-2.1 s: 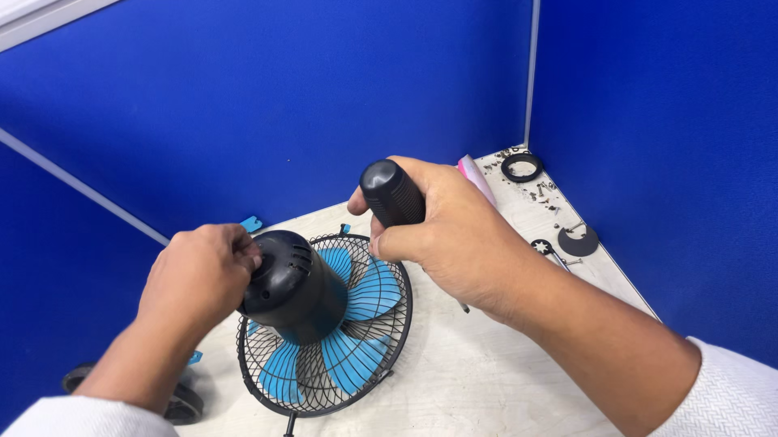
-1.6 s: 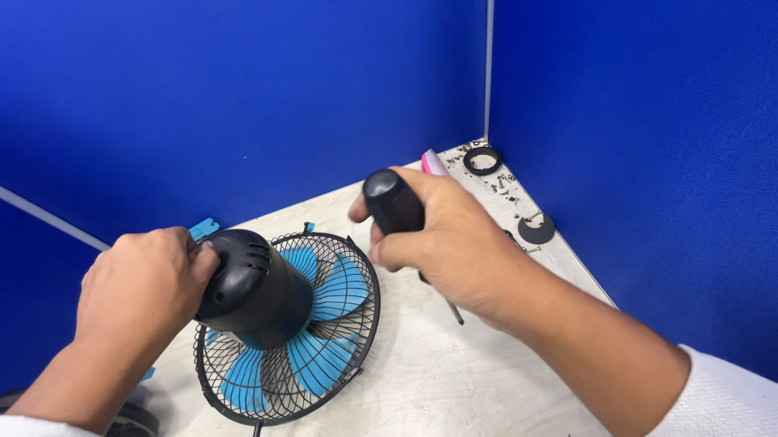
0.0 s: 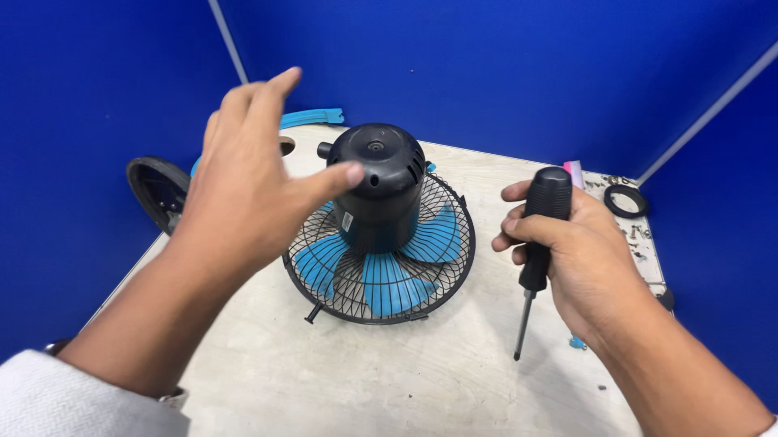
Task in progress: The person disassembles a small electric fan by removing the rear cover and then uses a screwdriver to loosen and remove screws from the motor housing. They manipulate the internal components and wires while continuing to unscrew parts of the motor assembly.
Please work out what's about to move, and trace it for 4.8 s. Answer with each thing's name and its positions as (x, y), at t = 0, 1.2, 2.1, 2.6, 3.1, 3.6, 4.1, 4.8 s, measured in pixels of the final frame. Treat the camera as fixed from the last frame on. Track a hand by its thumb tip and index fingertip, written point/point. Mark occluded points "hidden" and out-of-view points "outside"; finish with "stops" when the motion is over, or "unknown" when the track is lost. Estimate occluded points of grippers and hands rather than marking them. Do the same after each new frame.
large black-handled screwdriver: (537, 255) (441, 273) (470, 283) (493, 150) (425, 79) (417, 82) stops
black rear motor cover: (378, 188) (96, 312) (100, 284) stops
fan motor with blue blades and wire guard: (379, 255) (379, 255) (365, 229) (371, 222) (363, 224) stops
left hand: (364, 184)/(306, 83) (143, 328)/outside (320, 201)/(315, 152) (366, 199)/(352, 151) (362, 195)/(354, 144) (358, 199)/(358, 140) (357, 190)/(341, 133) (356, 189)/(349, 149)
right hand: (515, 226)/(510, 200) (411, 248)/(411, 222) (439, 236)/(447, 203) (535, 53)/(507, 104) outside/(467, 9) (424, 2)/(460, 14) (425, 4)/(461, 25) (415, 6)/(453, 12)

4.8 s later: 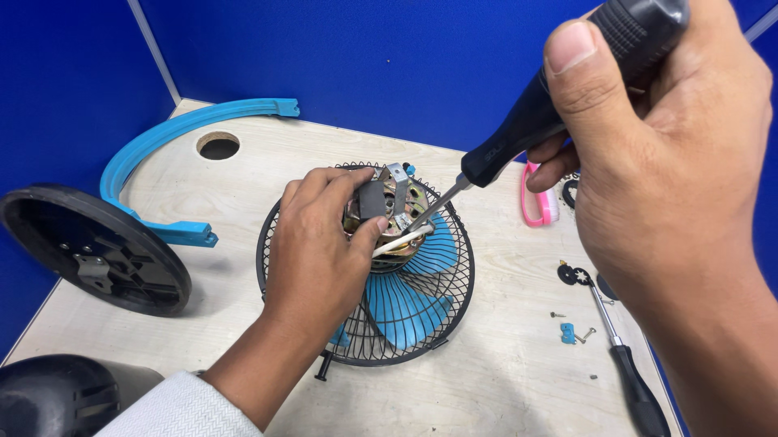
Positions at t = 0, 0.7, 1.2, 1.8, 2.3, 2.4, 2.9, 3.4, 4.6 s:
large black-handled screwdriver: (529, 121) (497, 102) (496, 90) (513, 86) (512, 87) (509, 86) (493, 81) (486, 76) (464, 58)
fan motor with blue blades and wire guard: (377, 255) (378, 258) (380, 261) (385, 261) (383, 261) (383, 261) (379, 273) stops
left hand: (381, 225)/(369, 176) (388, 222)/(406, 147) (414, 185)/(446, 164) (382, 207)/(420, 137) (393, 207)/(424, 154) (392, 206)/(425, 155) (434, 172)/(447, 173) (434, 189)/(439, 198) (526, 139)/(523, 67)
right hand: (570, 34)/(586, 38) (529, 50)/(536, 31) (529, 24)/(532, 35) (548, 29)/(547, 16) (549, 26)/(546, 21) (549, 34)/(546, 29) outside outside (485, 2)/(499, 46)

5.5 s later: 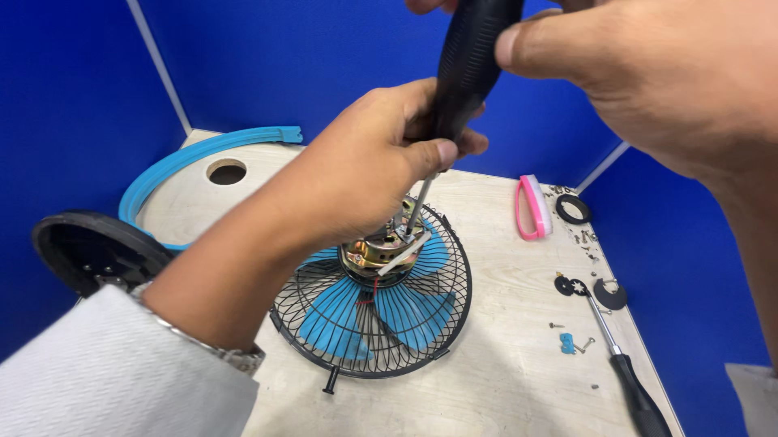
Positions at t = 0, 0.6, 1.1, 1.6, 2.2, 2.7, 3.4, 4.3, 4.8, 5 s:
large black-handled screwdriver: (458, 95) (460, 128) (480, 124) (474, 122) (464, 126) (253, 81) (244, 173) (246, 166) (288, 66) (377, 58)
fan motor with blue blades and wire guard: (376, 273) (376, 273) (376, 273) (376, 273) (376, 273) (376, 273) (356, 262) (350, 257) (372, 272) (372, 272)
left hand: (500, 141)/(496, 98) (468, 186)/(438, 151) (464, 173)/(463, 140) (478, 184)/(466, 161) (470, 197)/(421, 160) (360, 79)/(331, 142) (339, 167)/(317, 209) (344, 167)/(319, 208) (380, 83)/(342, 122) (442, 74)/(393, 98)
right hand: (465, 23)/(461, 0) (487, 30)/(521, 11) (516, 47)/outside (509, 69)/(489, 22) (481, 104)/(467, 22) (410, 198)/(429, 196) (402, 216)/(426, 212) (401, 209)/(422, 212) (431, 178)/(424, 158) (447, 89)/(453, 53)

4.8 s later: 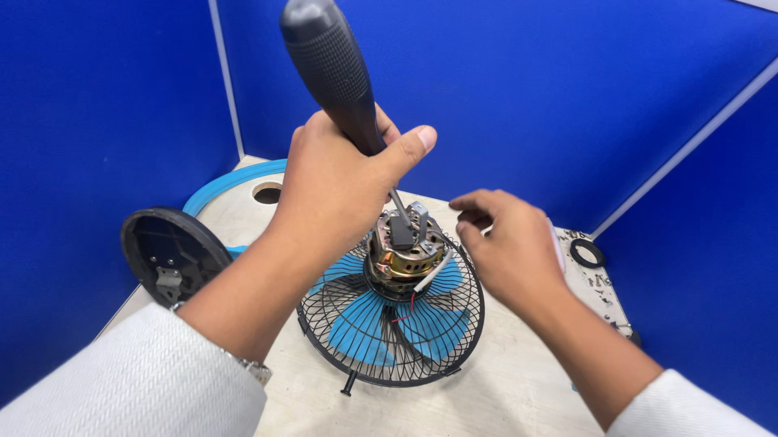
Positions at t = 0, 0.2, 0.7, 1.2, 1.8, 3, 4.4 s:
large black-handled screwdriver: (357, 124) (425, 121) (486, 157) (487, 162) (482, 158) (471, 157) (466, 176)
left hand: (428, 141)/(393, 169) (478, 137)/(435, 152) (509, 210)/(479, 196) (478, 210)/(481, 210) (475, 206)/(475, 212) (471, 212)/(462, 208) (474, 241)/(453, 224)
right hand: (460, 220)/(453, 203) (482, 149)/(487, 121) (495, 131)/(517, 125) (499, 124)/(517, 121) (491, 124)/(506, 116) (485, 125)/(491, 42) (444, 139)/(454, 97)

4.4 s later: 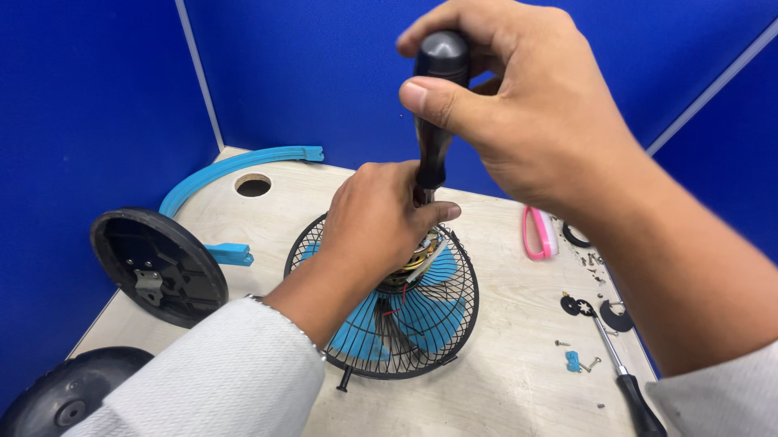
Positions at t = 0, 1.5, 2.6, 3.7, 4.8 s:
large black-handled screwdriver: (434, 146) (182, 253) (287, 265) (305, 175) (333, 131)
left hand: (450, 214)/(428, 199) (299, 271)/(307, 280) (366, 294)/(368, 310) (353, 208)/(362, 194) (385, 171)/(385, 195)
right hand: (401, 106)/(411, 59) (440, 350)/(434, 337) (458, 328)/(462, 323) (370, 250)/(418, 196) (438, 234)/(459, 176)

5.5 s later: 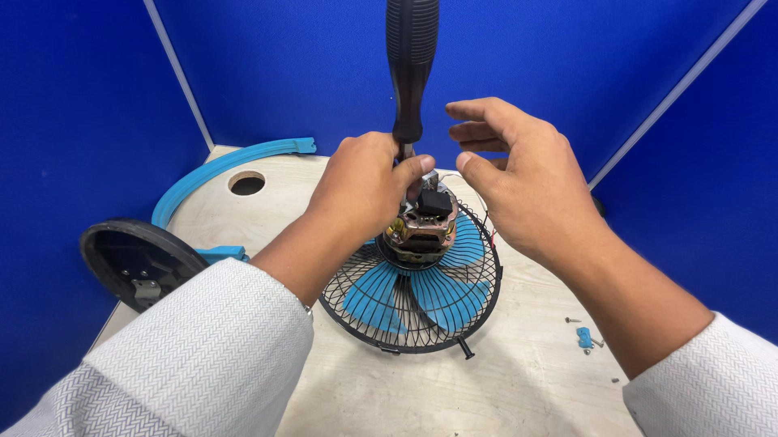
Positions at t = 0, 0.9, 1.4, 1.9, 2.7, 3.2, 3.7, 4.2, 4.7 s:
large black-handled screwdriver: (410, 100) (439, 108) (435, 106) (407, 109) (424, 104) (427, 107) (426, 111) (437, 104) (316, 99)
left hand: (429, 163)/(410, 185) (442, 174)/(421, 180) (422, 186)/(415, 176) (419, 186)/(405, 181) (424, 190)/(416, 187) (439, 182)/(429, 179) (415, 191)/(414, 181) (418, 191)/(406, 185) (392, 172)/(384, 183)
right hand: (462, 157)/(454, 109) (417, 84)/(448, 66) (440, 51)/(461, 17) (416, 60)/(458, 27) (424, 48)/outside (424, 63)/outside (407, 32)/outside (432, 6)/outside (447, 132)/(447, 98)

